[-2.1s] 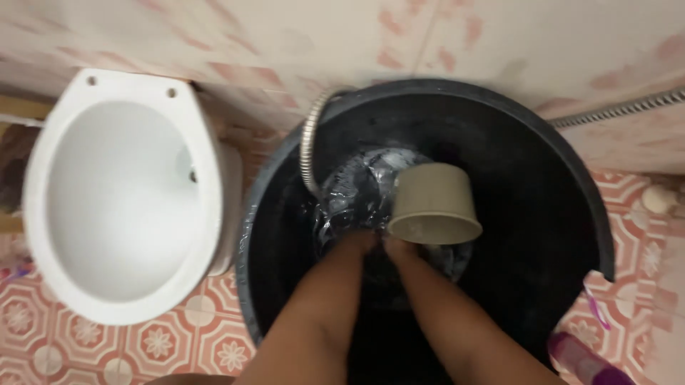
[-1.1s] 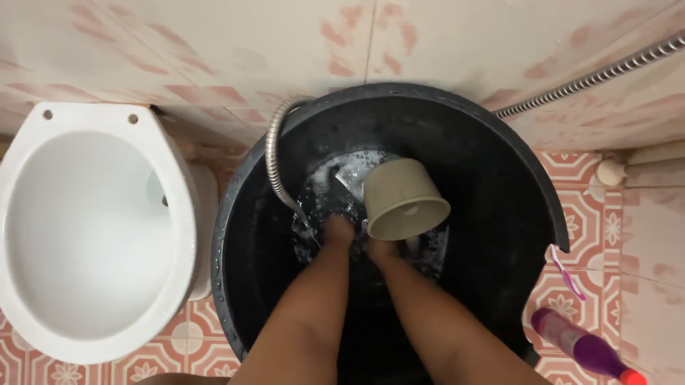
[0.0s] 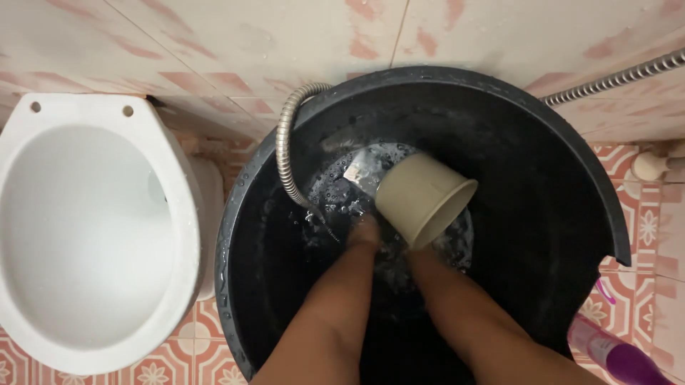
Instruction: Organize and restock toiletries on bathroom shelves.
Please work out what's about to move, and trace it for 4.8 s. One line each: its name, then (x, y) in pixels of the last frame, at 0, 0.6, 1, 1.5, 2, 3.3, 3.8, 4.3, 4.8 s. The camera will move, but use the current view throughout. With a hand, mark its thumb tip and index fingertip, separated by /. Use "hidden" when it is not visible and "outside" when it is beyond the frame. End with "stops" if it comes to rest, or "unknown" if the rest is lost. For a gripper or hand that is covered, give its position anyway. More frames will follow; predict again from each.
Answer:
small blue and yellow sachet: hidden (338, 223) (416, 183) outside outside hidden hidden hidden hidden
left hand: (372, 224)/(368, 221) (336, 204)/(346, 210) (417, 192)/(419, 179) outside outside (585, 280)/(572, 277) (370, 287)/(371, 267) (402, 274)/(408, 275) outside/(279, 353)
right hand: (377, 243)/(387, 237) (334, 227)/(337, 222) (439, 193)/(401, 192) outside outside outside (408, 312)/(415, 289) (408, 295)/(397, 300) (210, 376)/(213, 367)

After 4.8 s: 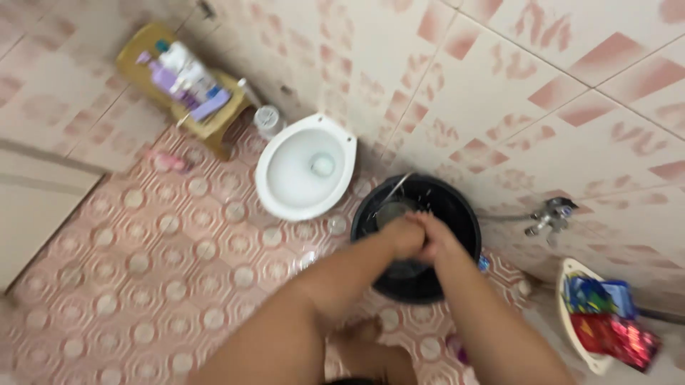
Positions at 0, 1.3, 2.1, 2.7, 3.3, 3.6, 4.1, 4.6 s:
pink spa yogurt salt pouch: (171, 163) (171, 163) (171, 163) (168, 178) (189, 249) outside outside outside
left hand: (418, 241)/(422, 232) (46, 244)/(50, 224) (156, 184)/(164, 174) (161, 177)/(165, 178) (176, 236)/(189, 245) outside unknown
right hand: (409, 218)/(405, 219) (143, 196)/(144, 196) (187, 205)/(191, 201) (180, 202)/(194, 190) (191, 237)/(219, 227) (296, 373)/(325, 358) outside outside

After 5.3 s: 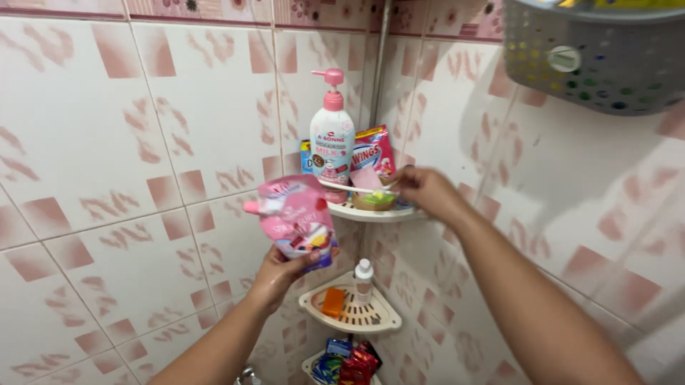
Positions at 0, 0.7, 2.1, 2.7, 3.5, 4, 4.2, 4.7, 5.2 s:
pink spa yogurt salt pouch: (298, 221) (320, 227) (312, 174) (300, 174) (305, 179) (313, 185) (305, 188) (282, 183) (278, 181)
white and pink pump bottle: (332, 144) (332, 144) (332, 144) (332, 144) (332, 144) (332, 144) (332, 144) (344, 142) (360, 120)
yellow and white toothbrush: (383, 190) (372, 122) (388, 174) (389, 167) stops
pale pink and green packet: (370, 187) (370, 187) (370, 187) (383, 192) (391, 174) (384, 175) (381, 185) (378, 179) (378, 179)
left hand: (315, 259)/(311, 242) (329, 256)/(326, 242) (317, 208)/(311, 192) (309, 209)/(304, 192) (312, 210)/(307, 193) (318, 217)/(315, 201) (314, 216)/(311, 204) (301, 211)/(296, 199) (299, 209)/(293, 195)
right hand: (395, 198)/(386, 187) (413, 131)/(410, 128) (415, 183)/(402, 186) (389, 175)/(371, 168) (404, 161)/(400, 155) (378, 176)/(388, 164) (383, 188)/(377, 177) (342, 149)/(353, 109) (358, 124)/(368, 94)

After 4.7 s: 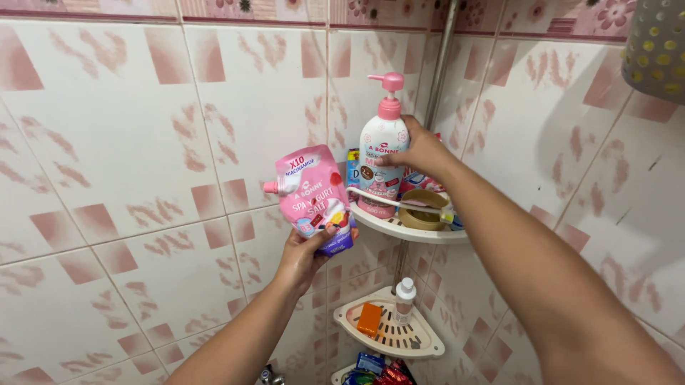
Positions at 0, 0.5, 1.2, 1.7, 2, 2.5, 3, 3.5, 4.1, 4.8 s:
pink spa yogurt salt pouch: (314, 199) (311, 197) (322, 194) (380, 200) (387, 169) (463, 118) (482, 110) (452, 118) (452, 128) outside
white and pink pump bottle: (382, 156) (402, 135) (395, 154) (387, 132) (382, 111) (382, 111) (382, 111) (388, 142) (366, 139) outside
left hand: (332, 230)/(328, 216) (330, 227)/(325, 212) (335, 221)/(331, 211) (374, 230)/(374, 216) (384, 200)/(378, 183) (441, 143)/(427, 123) (362, 97)/(354, 87) (403, 141)/(378, 115) (356, 121)/(331, 104) outside
right hand: (380, 164)/(394, 120) (400, 137)/(413, 104) (393, 152)/(405, 124) (405, 156)/(409, 131) (429, 170)/(412, 160) (454, 140)/(432, 139) (458, 125)/(461, 119) (436, 131)/(436, 127) (431, 151)/(427, 140) outside

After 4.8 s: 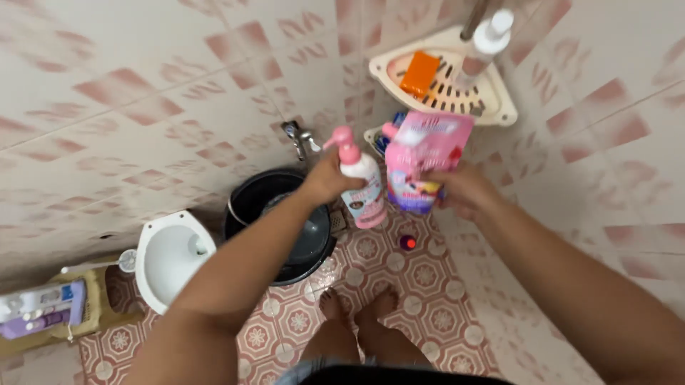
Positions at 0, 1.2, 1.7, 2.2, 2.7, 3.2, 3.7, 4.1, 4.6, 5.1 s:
pink spa yogurt salt pouch: (424, 158) (362, 203) (362, 203) (362, 203) hidden hidden hidden hidden hidden hidden
white and pink pump bottle: (362, 186) (363, 229) (348, 226) hidden hidden hidden hidden hidden hidden hidden
left hand: (363, 187)/(358, 155) (365, 241)/(367, 225) (369, 261)/(377, 255) (440, 160)/(438, 130) unknown
right hand: (419, 174)/(417, 169) (380, 240)/(381, 238) (386, 238)/(386, 236) (452, 129)/(445, 138) unknown

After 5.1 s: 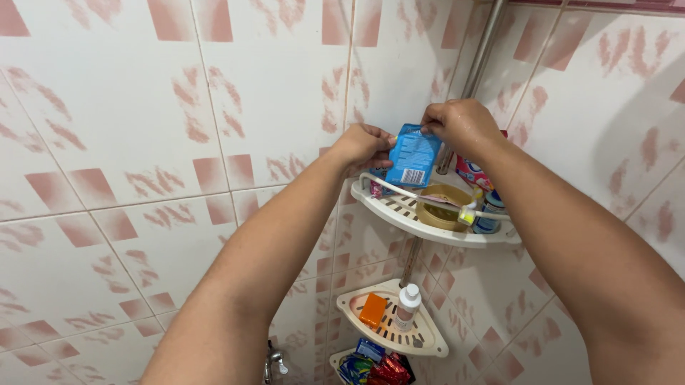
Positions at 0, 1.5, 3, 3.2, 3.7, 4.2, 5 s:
red Wings detergent sachet: (475, 171) (475, 171) (475, 171) (467, 157) (487, 138) (479, 140) (493, 172)
blue Downy sachet: (377, 182) (393, 152) (370, 156) (376, 152) (405, 147) (445, 148) (472, 146)
blue Downy sachet: (413, 157) (413, 158) (387, 158) (388, 156) (414, 151) (446, 157) (467, 155)
left hand: (394, 142)/(397, 145) (391, 144)/(386, 144) (380, 151)/(370, 139) (377, 148)/(371, 141) (403, 139)/(398, 134) (441, 142)/(439, 136) (457, 145)/(450, 125)
right hand: (424, 130)/(427, 125) (410, 144)/(412, 136) (393, 137)/(389, 129) (435, 128)/(440, 112) (511, 105)/(512, 104) (504, 119)/(503, 120) (492, 131)/(492, 128)

